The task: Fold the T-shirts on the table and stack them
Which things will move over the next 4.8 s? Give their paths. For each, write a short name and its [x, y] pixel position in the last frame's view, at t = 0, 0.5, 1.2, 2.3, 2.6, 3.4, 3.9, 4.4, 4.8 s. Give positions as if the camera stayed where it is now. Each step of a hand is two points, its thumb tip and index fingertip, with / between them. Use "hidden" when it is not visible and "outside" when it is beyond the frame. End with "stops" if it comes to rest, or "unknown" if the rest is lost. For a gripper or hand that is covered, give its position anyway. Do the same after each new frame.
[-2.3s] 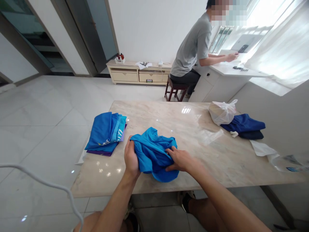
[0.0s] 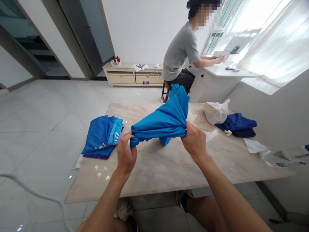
bright blue marathon T-shirt with white print: [164, 120] [161, 143] [158, 162] [152, 154] [150, 152] [143, 156] [145, 157] [148, 163] [161, 163]
left hand: [135, 141]/[135, 136] [139, 158]/[143, 157] [152, 158]/[151, 148] unknown
right hand: [183, 130]/[182, 131] [187, 142]/[183, 138] [172, 160]/[170, 157] [171, 160]/[171, 156] [171, 158]/[170, 155] [168, 160]/[167, 156] [165, 163]/[165, 159] [164, 144]/[166, 150] [161, 132]/[162, 133]

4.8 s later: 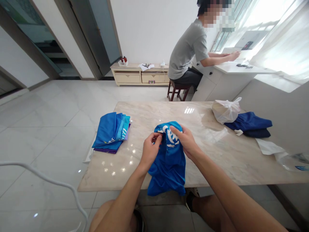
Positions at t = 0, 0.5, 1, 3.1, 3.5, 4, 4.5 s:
bright blue marathon T-shirt with white print: [168, 158] [169, 158] [167, 160] [162, 161] [165, 150] [166, 162] [167, 163]
left hand: [164, 136]/[163, 136] [165, 135]/[163, 139] [161, 135]/[159, 138] [164, 147]/[164, 144] [154, 134]/[153, 132] [169, 153]/[172, 152] [154, 163]/[156, 161]
right hand: [169, 127]/[170, 128] [168, 131]/[170, 133] [166, 137]/[172, 145] [157, 146]/[161, 146] [188, 121]/[194, 122] [171, 153]/[165, 133] [183, 142]/[173, 138]

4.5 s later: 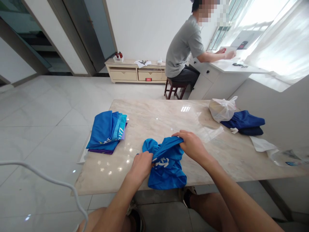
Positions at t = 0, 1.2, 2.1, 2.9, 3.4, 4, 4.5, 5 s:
bright blue marathon T-shirt with white print: [166, 163] [158, 155] [161, 154] [156, 170] [149, 167] [143, 176] [165, 196] outside
left hand: [152, 163]/[154, 161] [127, 129]/[127, 129] [130, 129]/[131, 128] [161, 140]/[164, 147] [160, 155]/[166, 153] [139, 175]/[153, 159] [121, 191]/[130, 169] [91, 226]/[102, 198]
right hand: [182, 141]/[171, 137] [192, 124]/[188, 120] [191, 121]/[190, 127] [152, 155]/[150, 153] [164, 150]/[155, 143] [161, 153]/[161, 155] [202, 148]/[200, 149] [275, 200]/[246, 183]

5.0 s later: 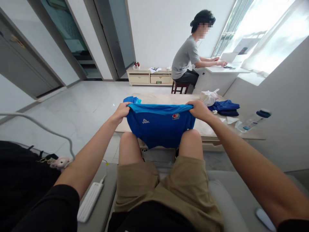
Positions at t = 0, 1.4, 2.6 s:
bright blue marathon T-shirt with white print: [160, 124] [169, 124] [162, 113]
left hand: [133, 106]/[135, 105] [139, 108]/[136, 114] [148, 92]/[146, 87]
right hand: [189, 109]/[184, 108] [200, 106]/[203, 110] [182, 90]/[185, 86]

